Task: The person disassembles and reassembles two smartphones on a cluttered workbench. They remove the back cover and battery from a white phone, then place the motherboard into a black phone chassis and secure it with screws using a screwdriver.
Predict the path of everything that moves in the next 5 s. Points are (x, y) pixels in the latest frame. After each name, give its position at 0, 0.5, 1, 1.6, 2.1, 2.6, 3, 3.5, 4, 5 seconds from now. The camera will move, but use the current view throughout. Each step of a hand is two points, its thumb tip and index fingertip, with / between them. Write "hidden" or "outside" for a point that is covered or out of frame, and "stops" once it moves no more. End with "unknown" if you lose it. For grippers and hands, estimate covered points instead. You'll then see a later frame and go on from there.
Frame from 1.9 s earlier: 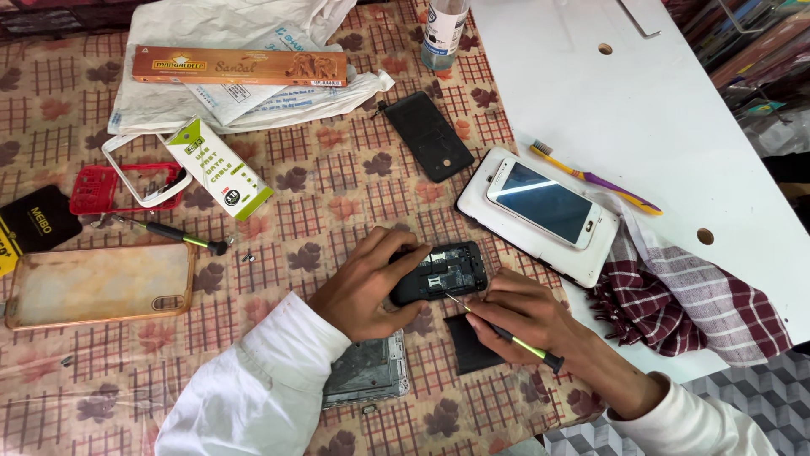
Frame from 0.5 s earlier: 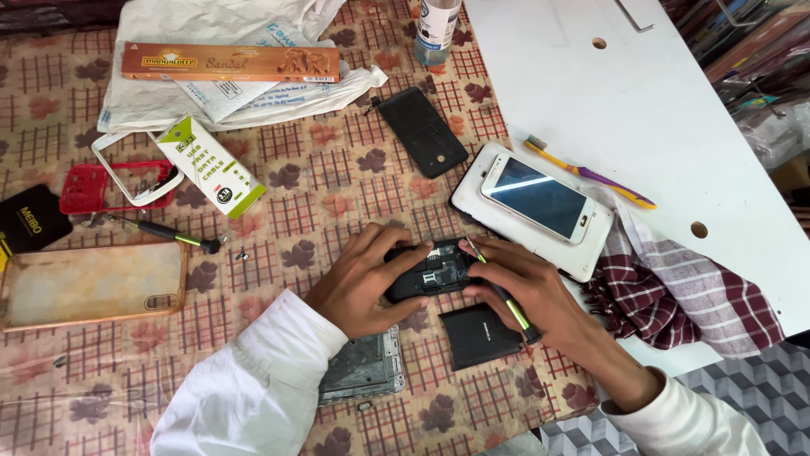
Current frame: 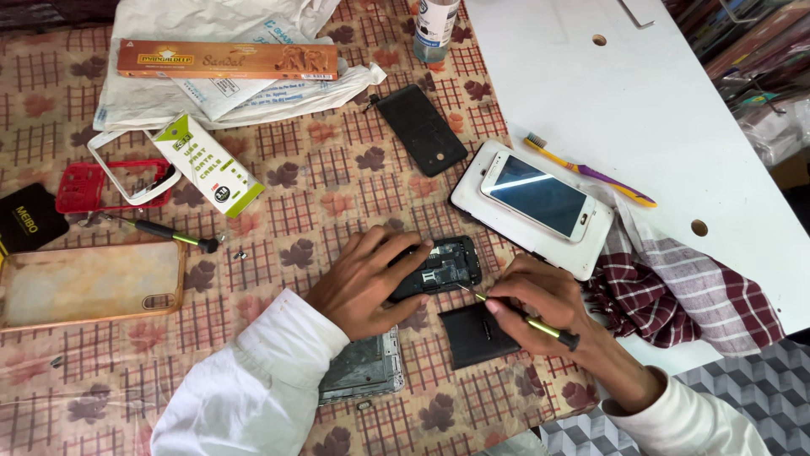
green and black precision screwdriver: (524, 318) (520, 324) (509, 329) (512, 331) (528, 330) (520, 327) (499, 338) (471, 327) (490, 335) (471, 332)
left hand: (420, 301)/(425, 247) (421, 304)/(430, 245) (420, 304)/(430, 245) (419, 303)/(430, 248) (422, 304)/(433, 248) (416, 307)/(434, 246) (393, 308)/(426, 238) stops
right hand: (494, 301)/(497, 296) (488, 305)/(493, 306) (476, 310)/(482, 310) (480, 310)/(485, 310) (501, 306)/(503, 307) (488, 310)/(492, 309) (463, 332)/(467, 325) (455, 338)/(451, 331) (455, 324)/(462, 320) (457, 332)/(464, 333)

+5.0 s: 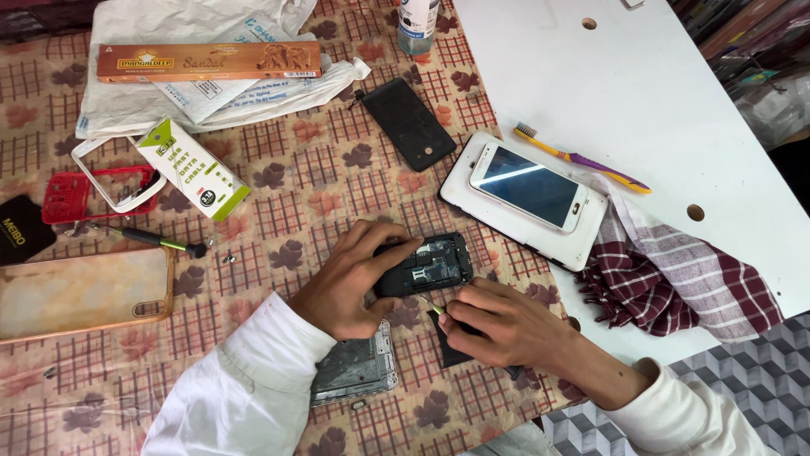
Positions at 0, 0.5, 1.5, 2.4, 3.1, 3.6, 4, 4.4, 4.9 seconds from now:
green and black precision screwdriver: (463, 327) (480, 329) (469, 297) (471, 296) (470, 298) (469, 300) (462, 290) stops
right hand: (449, 328)/(456, 328) (447, 325)/(446, 317) (435, 300)/(430, 287) (435, 297)/(433, 285) (434, 295)/(434, 285) (433, 295)/(434, 287) (430, 286)/(429, 275) (432, 282)/(433, 277) (428, 280)/(430, 274)

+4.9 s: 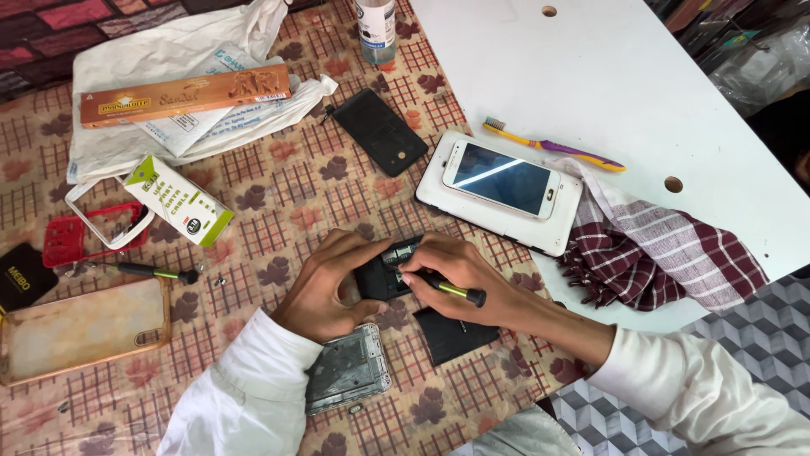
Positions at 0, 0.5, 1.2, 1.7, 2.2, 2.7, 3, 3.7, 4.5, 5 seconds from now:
right hand: (407, 281)/(409, 275) (410, 279)/(415, 278) (413, 282)/(420, 282) (413, 281)/(422, 283) (414, 280)/(423, 282) (418, 292)/(401, 270) (423, 288)/(418, 270) (421, 286)/(432, 284) (423, 276)/(437, 277) (418, 281)/(427, 279)

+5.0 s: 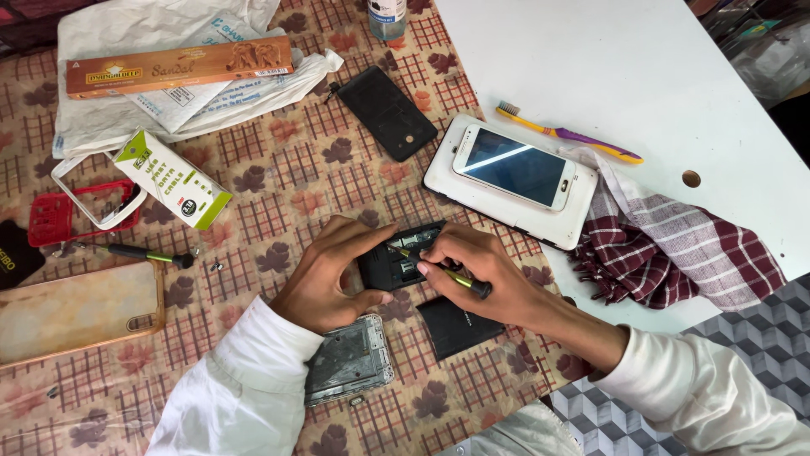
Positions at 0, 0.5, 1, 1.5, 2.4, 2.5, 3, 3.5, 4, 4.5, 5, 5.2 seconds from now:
green and black precision screwdriver: (449, 272) (451, 276) (453, 275) (454, 275) (445, 281) (444, 279) (444, 284) (441, 283) (442, 286) (437, 287) (454, 287) (467, 279)
right hand: (424, 271)/(434, 270) (428, 274)/(438, 275) (428, 271)/(441, 275) (428, 268)/(437, 272) (425, 276)/(432, 273) (423, 276)/(431, 273) (427, 278)/(428, 272) (419, 280)/(422, 274) (421, 280)/(425, 275) (421, 283)/(424, 278) (437, 276)/(440, 274) (451, 265)/(456, 266)

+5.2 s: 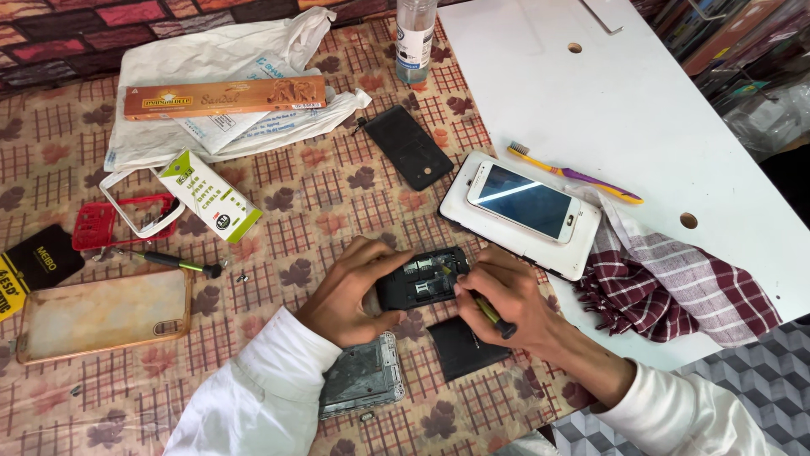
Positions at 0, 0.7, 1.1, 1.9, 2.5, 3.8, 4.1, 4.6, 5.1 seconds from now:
green and black precision screwdriver: (480, 301) (479, 314) (479, 317) (477, 271) (497, 300) (477, 314) (479, 314) (481, 305) (481, 304)
left hand: (396, 321)/(413, 252) (395, 317)/(412, 258) (425, 326)/(411, 233) (434, 343)/(416, 277) (431, 349)/(415, 242) (437, 344)/(407, 249) stops
right hand: (464, 288)/(469, 288) (465, 300)/(466, 290) (463, 302)/(465, 294) (457, 274)/(446, 245) (476, 295)/(465, 278) (455, 314)/(457, 312) (456, 314)/(469, 314) (456, 302)/(455, 303) (458, 301)/(457, 302)

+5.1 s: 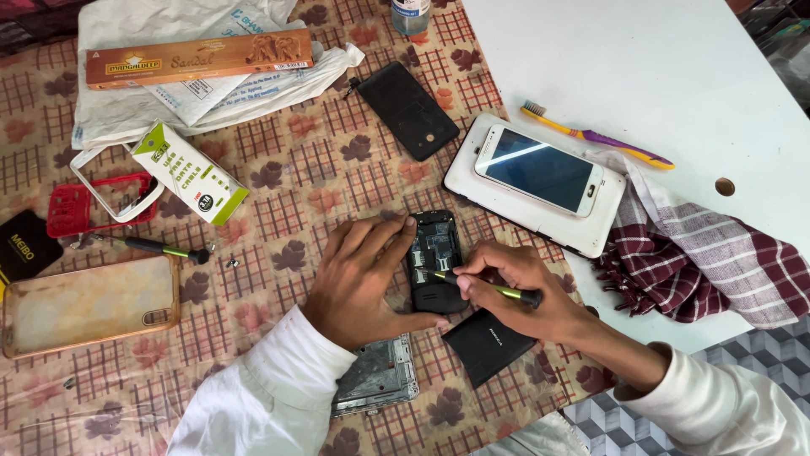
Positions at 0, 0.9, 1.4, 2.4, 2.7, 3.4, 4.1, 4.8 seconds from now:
black phone chassis with open back: (435, 261) (436, 262) (438, 261) (419, 255) stops
green and black precision screwdriver: (489, 286) (478, 280) (513, 279) (513, 286) (504, 294) (515, 288) (508, 292) (506, 287)
left hand: (439, 325)/(408, 224) (444, 327)/(407, 225) (443, 324)/(408, 222) (446, 315)/(389, 216) (445, 314)/(390, 217) (437, 310)/(393, 219) stops
right hand: (463, 283)/(462, 284) (455, 284)/(454, 268) (499, 264)/(504, 261) (495, 279)/(482, 266) (480, 277)/(474, 269) (492, 277)/(489, 278) (483, 276)/(480, 275) (482, 277)/(480, 274)

